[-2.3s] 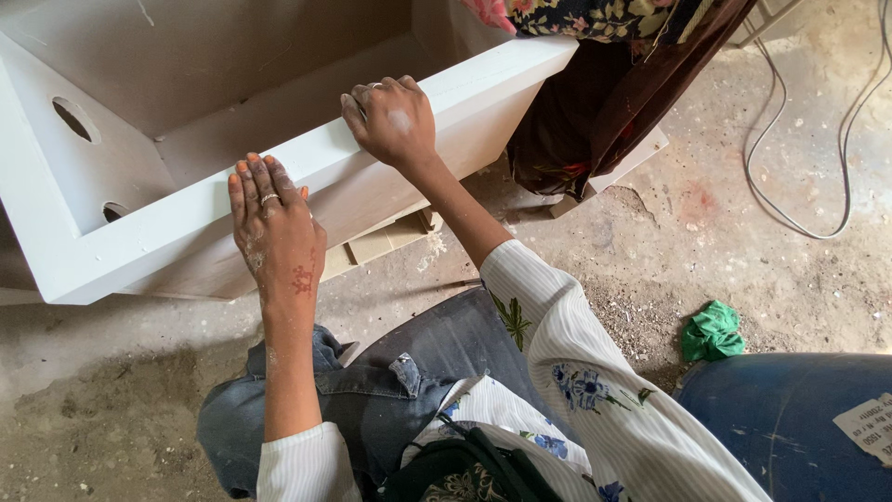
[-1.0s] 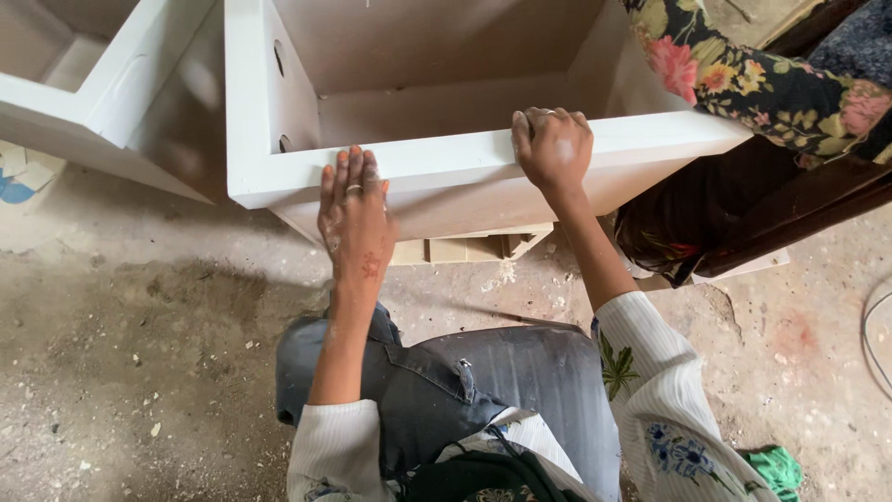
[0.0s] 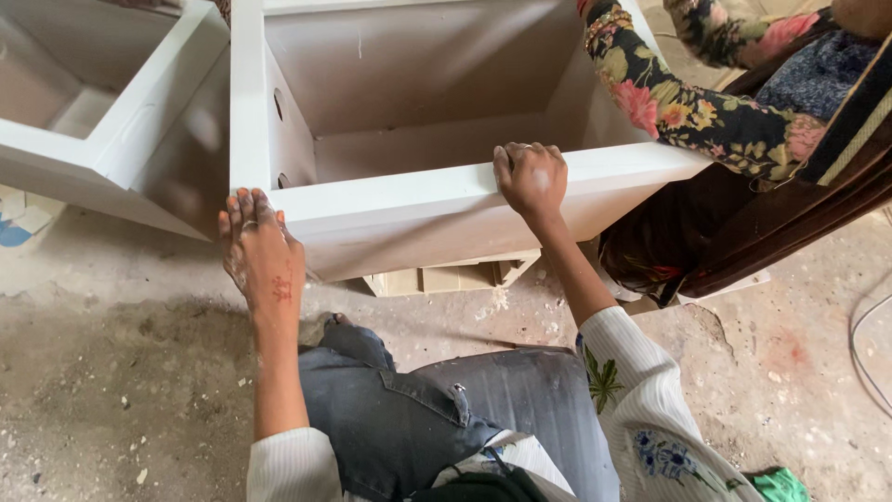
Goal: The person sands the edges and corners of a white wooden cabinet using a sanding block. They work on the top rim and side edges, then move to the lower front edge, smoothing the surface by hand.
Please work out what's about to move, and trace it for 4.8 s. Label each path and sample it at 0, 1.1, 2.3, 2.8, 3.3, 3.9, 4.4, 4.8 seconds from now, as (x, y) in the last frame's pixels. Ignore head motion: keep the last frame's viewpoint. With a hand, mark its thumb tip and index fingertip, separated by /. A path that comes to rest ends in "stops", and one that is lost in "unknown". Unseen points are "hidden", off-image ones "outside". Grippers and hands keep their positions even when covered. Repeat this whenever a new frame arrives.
left hand: (279, 216)/(258, 192) (307, 221)/(276, 193) (330, 207)/(304, 176) (286, 217)/(278, 182) (413, 193)/(416, 164) (470, 202)/(462, 179) (283, 233)/(253, 207) (505, 215)/(495, 191)
right hand: (503, 146)/(512, 159) (508, 152)/(516, 166) (494, 144)/(501, 164) (494, 139)/(505, 159) (492, 139)/(502, 159) (512, 144)/(519, 155) (531, 146)/(535, 165) (530, 152)/(534, 162)

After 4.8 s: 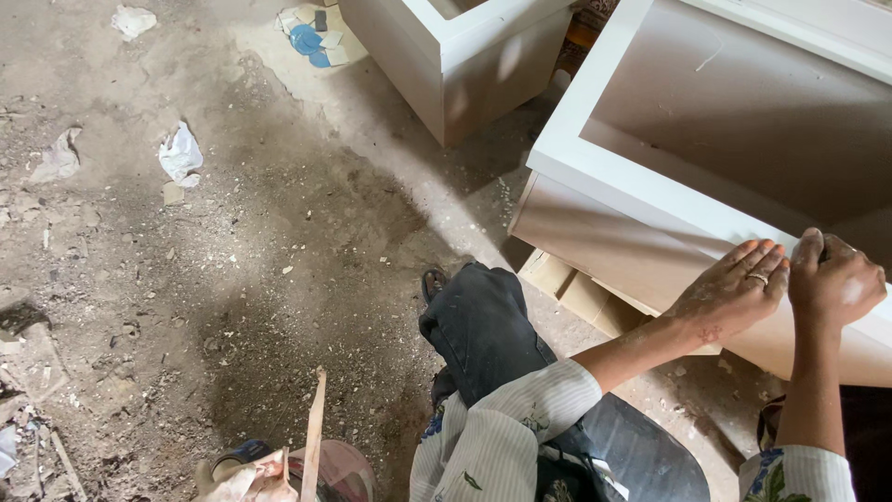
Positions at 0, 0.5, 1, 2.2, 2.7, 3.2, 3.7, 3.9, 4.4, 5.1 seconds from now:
folded beige sandpaper piece: hidden hidden (813, 240) (718, 362) (744, 344) (772, 325) (712, 308) (713, 308) (701, 288) (836, 271)
left hand: (765, 285)/(770, 259) (701, 284)/(751, 288) (808, 275)/(829, 256) (702, 350)/(710, 339) (717, 349)/(709, 362) (703, 317)/(699, 319) (710, 316)/(715, 296) (698, 313)/(701, 292) (683, 299)/(695, 278) (669, 276)/(674, 248)
right hand: (817, 253)/(809, 265) outside/(884, 318) (765, 420)/(755, 407) (719, 369)/(722, 373) (743, 358)/(744, 353) (784, 345)/(814, 325) (705, 336)/(719, 337) (704, 331)/(724, 328) (696, 322)/(717, 288) (817, 310)/(840, 255)

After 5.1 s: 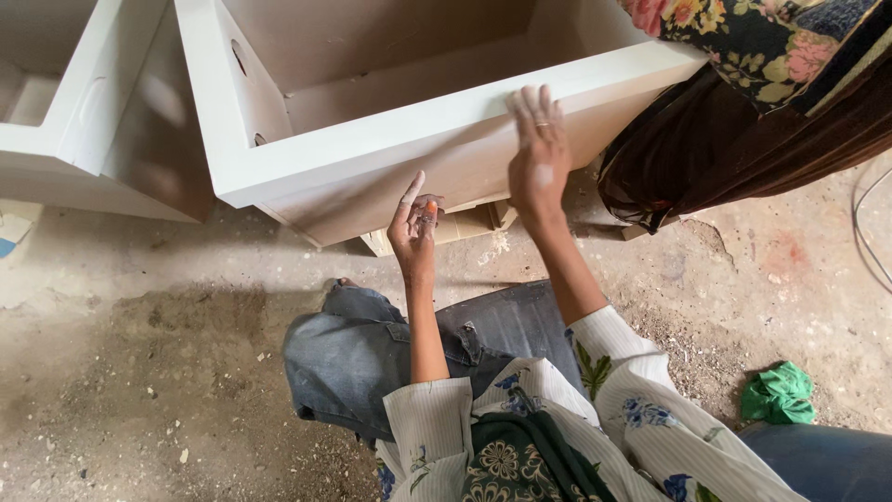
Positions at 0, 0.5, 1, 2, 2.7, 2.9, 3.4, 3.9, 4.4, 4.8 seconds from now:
folded beige sandpaper piece: (519, 106) (413, 129) (539, 90) (544, 97) (542, 104) (556, 104) (543, 107) (533, 101) (525, 90) (522, 100)
left hand: (434, 205)/(419, 179) (430, 212)/(422, 191) (460, 220)/(443, 189) (477, 241)/(470, 223) (476, 244)/(468, 229) (479, 247)/(468, 231) stops
right hand: (535, 143)/(509, 93) (452, 155)/(413, 122) (558, 118)/(531, 82) (549, 112)/(536, 95) (550, 118)/(536, 99) (548, 117)/(537, 96) (551, 116)/(538, 98) (540, 112)/(529, 97) (529, 108)/(515, 90) (527, 112)/(515, 91)

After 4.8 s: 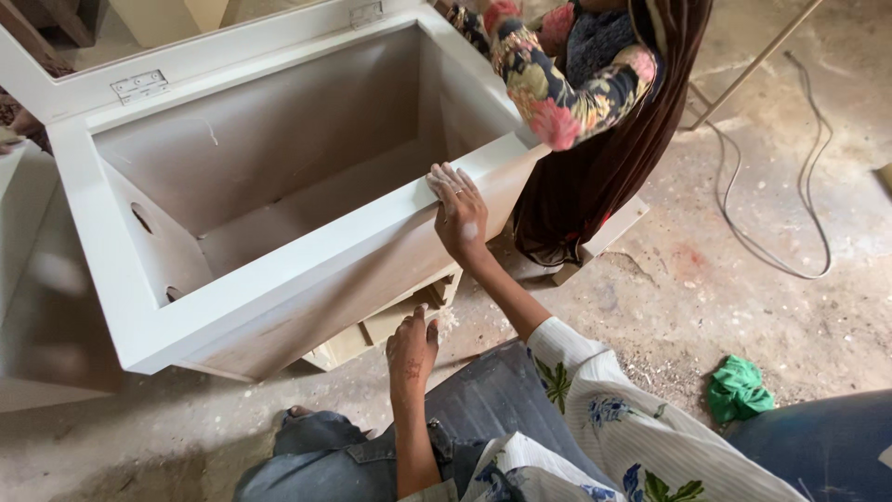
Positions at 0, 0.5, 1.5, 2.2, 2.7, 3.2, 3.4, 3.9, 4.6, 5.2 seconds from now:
folded beige sandpaper piece: (438, 181) (380, 216) (457, 173) (500, 153) (492, 159) (523, 156) (530, 198) (497, 162) (465, 173) hidden
right hand: (445, 190)/(431, 176) (407, 226)/(377, 217) (485, 183)/(451, 166) (516, 164)/(487, 148) (523, 166)/(488, 152) (543, 186)/(513, 161) (546, 210)/(511, 190) (519, 178)/(491, 162) (486, 179)/(458, 163) (454, 248)/(417, 225)

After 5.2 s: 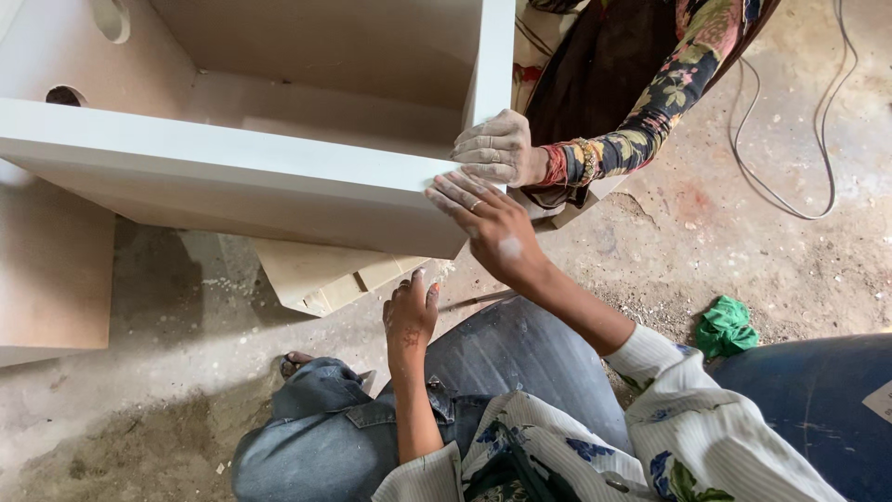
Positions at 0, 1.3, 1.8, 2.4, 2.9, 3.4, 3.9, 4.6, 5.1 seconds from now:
folded beige sandpaper piece: hidden (534, 188) (576, 196) (539, 210) (494, 238) (499, 204) (504, 216) (500, 235) (438, 182)
left hand: (433, 283)/(418, 268) (530, 207)/(466, 165) (499, 217)/(453, 169) (468, 249)/(409, 176) (128, 215)/(129, 120) (183, 234)/(124, 151) (165, 225)/(200, 136) (168, 267)/(75, 217) (345, 310)/(318, 276)
right hand: (475, 213)/(433, 187) (567, 193)/(545, 170) (603, 206)/(584, 185) (550, 223)/(529, 208) (535, 248)/(508, 225) (525, 224)/(507, 199) (527, 230)/(513, 204) (531, 243)/(518, 213) (469, 184)/(465, 166)

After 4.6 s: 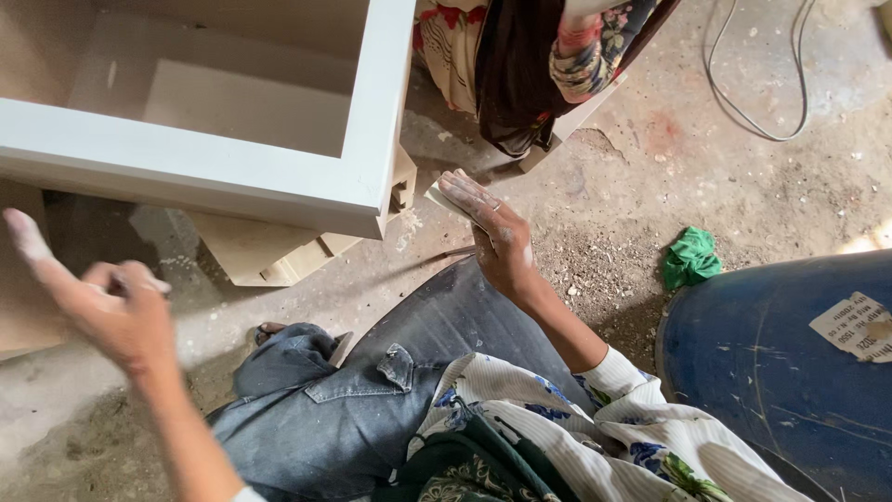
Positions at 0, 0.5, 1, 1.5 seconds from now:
folded beige sandpaper piece: (449, 199) (377, 149) (334, 140) (376, 143)
left hand: (66, 287)/outside (292, 298)/(256, 267) (312, 296)/(290, 262) (214, 379)/(188, 353)
right hand: (465, 213)/(444, 184) (389, 156)/(378, 138) (392, 149)/(320, 134) (509, 272)/(504, 226)

